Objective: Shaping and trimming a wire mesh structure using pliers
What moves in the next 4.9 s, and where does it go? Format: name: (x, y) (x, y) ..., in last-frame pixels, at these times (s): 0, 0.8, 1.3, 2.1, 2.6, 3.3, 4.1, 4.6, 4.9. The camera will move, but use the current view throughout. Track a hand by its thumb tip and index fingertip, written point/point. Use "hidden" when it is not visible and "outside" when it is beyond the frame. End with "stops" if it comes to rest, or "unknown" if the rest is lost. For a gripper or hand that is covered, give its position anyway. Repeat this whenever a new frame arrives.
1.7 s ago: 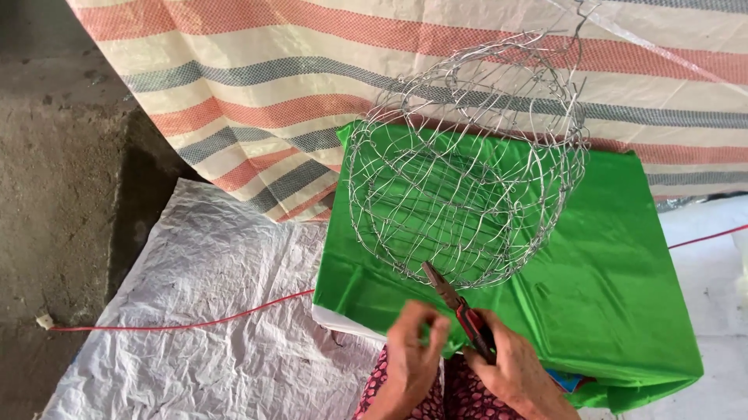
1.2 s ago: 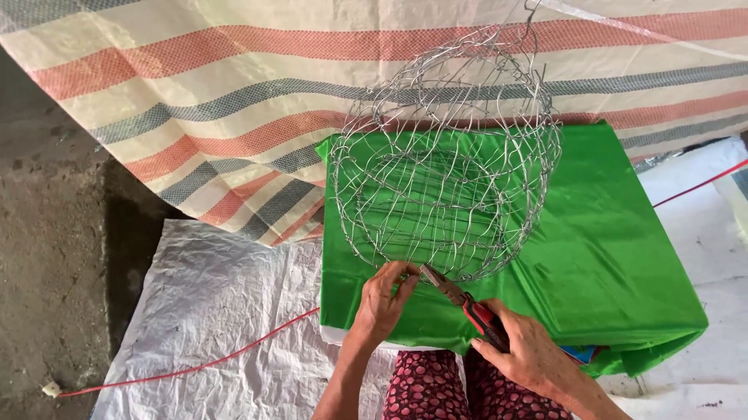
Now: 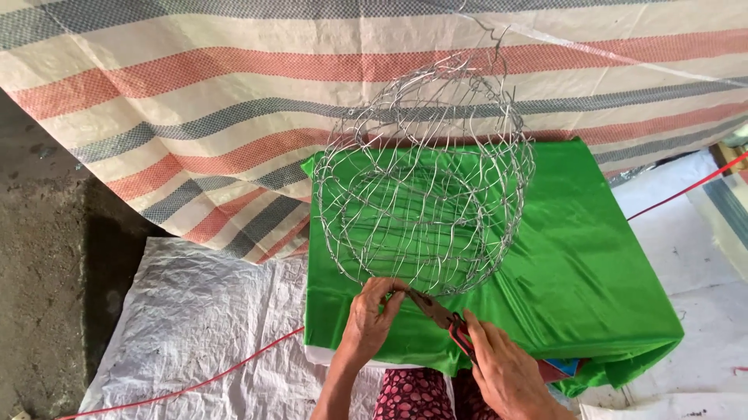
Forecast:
wire mesh basket: (422, 183) (427, 187) (427, 187) (436, 179) (437, 177) (434, 184) stops
red and black pliers: (453, 323) (481, 304) (508, 284) (515, 269) (516, 267) (539, 295) (521, 340) (509, 320) (508, 319)
left hand: (401, 296)/(407, 290) (403, 280)/(395, 264) (427, 244)/(406, 211) (430, 225)/(436, 226) (426, 225)/(431, 229) (425, 228)/(428, 235) (422, 229)/(423, 223) (421, 232)/(421, 217) (415, 229)/(414, 215)
right hand: (477, 366)/(468, 312) (509, 351)/(486, 329) (520, 330)/(506, 310) (523, 313)/(507, 290) (534, 302)/(507, 282) (555, 327)/(530, 310) (535, 369)/(511, 350) (513, 352)/(498, 334) (518, 356)/(502, 336)

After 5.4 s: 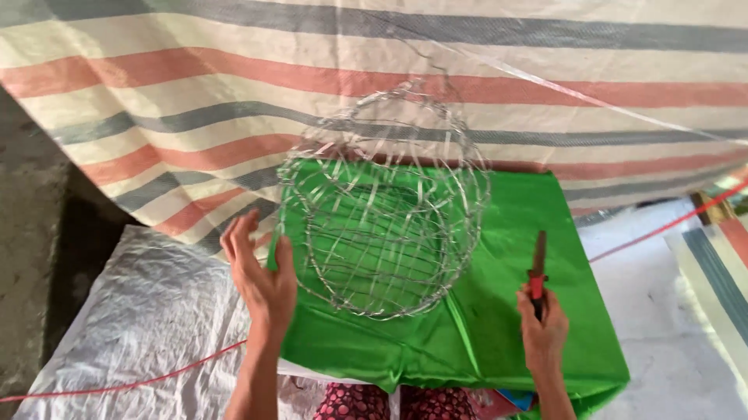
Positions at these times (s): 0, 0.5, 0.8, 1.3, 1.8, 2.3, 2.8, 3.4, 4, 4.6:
wire mesh basket: (383, 204) (383, 204) (384, 214) (387, 211) (389, 170) (433, 194) (409, 211) (398, 203) stops
red and black pliers: (536, 280) (502, 280) (501, 282) (500, 282) (501, 282) (510, 281) (540, 283) (503, 365) (485, 366) (485, 354)
left hand: (284, 241)/(256, 211) (338, 164)/(329, 126) (344, 153)/(342, 123) (342, 113)/(332, 133) (323, 44)/(315, 76) (390, 133)/(393, 130) (383, 172)/(391, 172) (391, 259)/(381, 239) (394, 315)/(375, 295) (426, 303)/(391, 275)
right hand: (521, 298)/(525, 290) (496, 307)/(509, 292) (494, 307)/(507, 294) (492, 308)/(506, 294) (493, 308)/(507, 293) (496, 306)/(513, 294) (525, 293)/(529, 294) (510, 407)/(494, 382) (487, 412)/(482, 379) (484, 397)/(483, 362)

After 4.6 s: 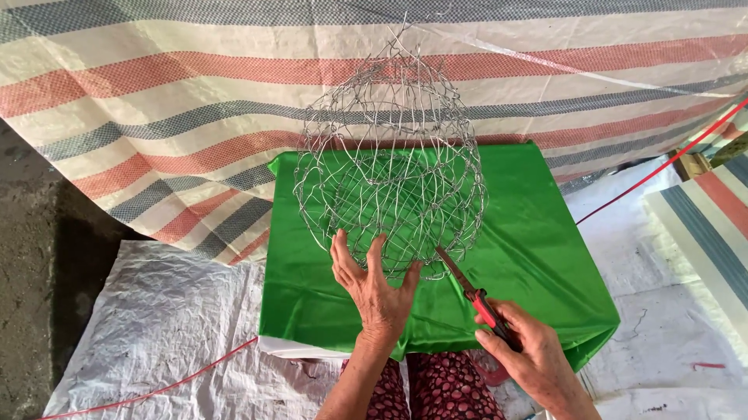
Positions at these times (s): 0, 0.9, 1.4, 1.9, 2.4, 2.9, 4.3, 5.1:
red and black pliers: (479, 301) (473, 299) (480, 302) (481, 306) (464, 276) (453, 269) (475, 215) (471, 218)
right hand: (482, 339)/(478, 308) (475, 339)/(467, 316) (481, 339)/(471, 324) (482, 345)/(473, 334) (460, 317)/(461, 293) (448, 308)/(453, 282) (502, 250)/(487, 238) (495, 246)/(487, 226)

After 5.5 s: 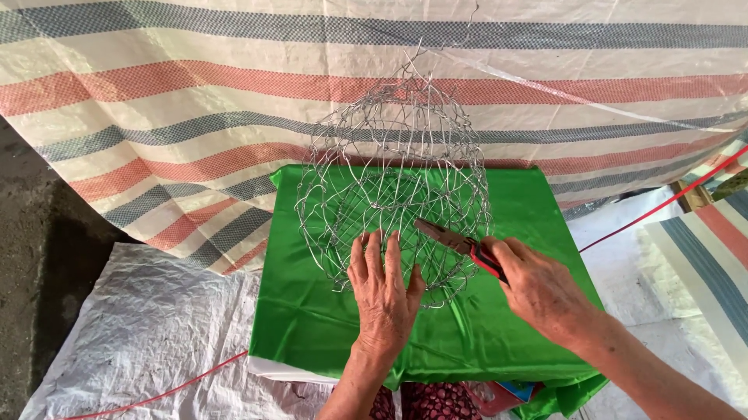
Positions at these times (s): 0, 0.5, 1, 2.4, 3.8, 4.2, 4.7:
red and black pliers: (471, 249) (473, 248) (482, 267) (466, 242) (459, 253) stops
left hand: (416, 267)/(396, 233) (416, 268)/(397, 233) (419, 267)/(397, 235) (422, 267)/(401, 239) (402, 256)/(384, 235) (397, 255)/(384, 241) (396, 253)/(383, 242)
right hand: (500, 274)/(488, 244) (507, 275)/(490, 244) (498, 298)/(490, 275) (511, 273)/(507, 253) (501, 283)/(482, 254) (503, 284)/(475, 250) (493, 275)/(485, 252)

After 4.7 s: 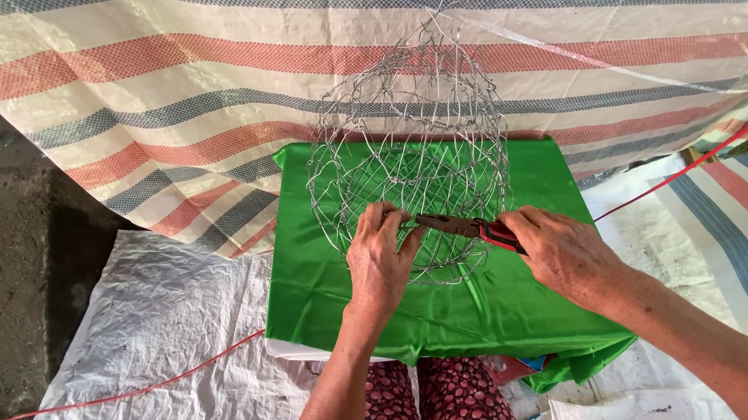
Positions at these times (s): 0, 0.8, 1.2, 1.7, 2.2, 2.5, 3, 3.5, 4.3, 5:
red and black pliers: (482, 230) (486, 243) (489, 256) (481, 264) (459, 296) (439, 286) (434, 281) (430, 278) (433, 278) (443, 280)
left hand: (419, 229)/(405, 218) (416, 233)/(398, 212) (399, 248)/(390, 230) (417, 259)/(401, 226) (393, 254)/(386, 229) (390, 258)/(384, 233) (379, 244)/(371, 222) (390, 240)/(383, 223) stops
right hand: (518, 247)/(510, 224) (509, 273)/(499, 244) (504, 289)/(489, 280) (494, 297)/(482, 292) (474, 318)/(445, 314) (458, 308)/(414, 295) (453, 299)/(413, 279) (448, 300)/(410, 277) (449, 298)/(414, 275) (465, 299)/(419, 278)

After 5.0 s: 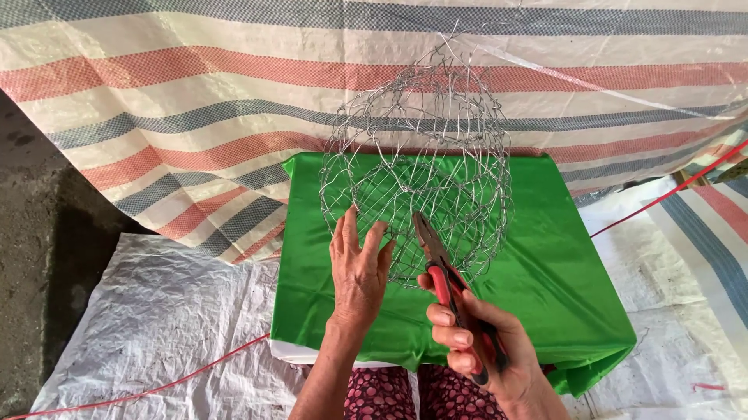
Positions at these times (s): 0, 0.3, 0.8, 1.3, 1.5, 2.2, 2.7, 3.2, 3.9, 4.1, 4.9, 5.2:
wire mesh basket: (416, 177) (416, 178) (417, 178) (417, 178) (418, 179) (417, 177) (417, 178) (417, 178) (417, 184) (417, 184) (433, 189) (445, 186)
red and black pliers: (445, 280) (436, 282) (438, 288) (440, 291) (435, 293) (436, 294) (438, 298) (446, 294) (544, 270) (568, 274) (538, 288) (538, 287)
left hand: (390, 246)/(383, 224) (390, 246)/(383, 224) (391, 247)/(384, 224) (390, 246)/(383, 224) (390, 244)/(383, 224) (390, 245)/(384, 223) (391, 244)/(384, 222) (391, 240)/(383, 221) (317, 179)/(316, 168) (346, 151)/(333, 123) (375, 132)/(366, 150) (385, 121)/(372, 147)
right hand: (466, 299)/(423, 278) (457, 302)/(414, 275) (449, 310)/(414, 291) (459, 314)/(421, 293) (449, 314)/(416, 292) (439, 319)/(412, 298) (447, 324)/(429, 299) (452, 327)/(437, 305) (544, 294)/(534, 265) (555, 292)/(559, 278) (543, 302)/(528, 280) (540, 299)/(527, 277)

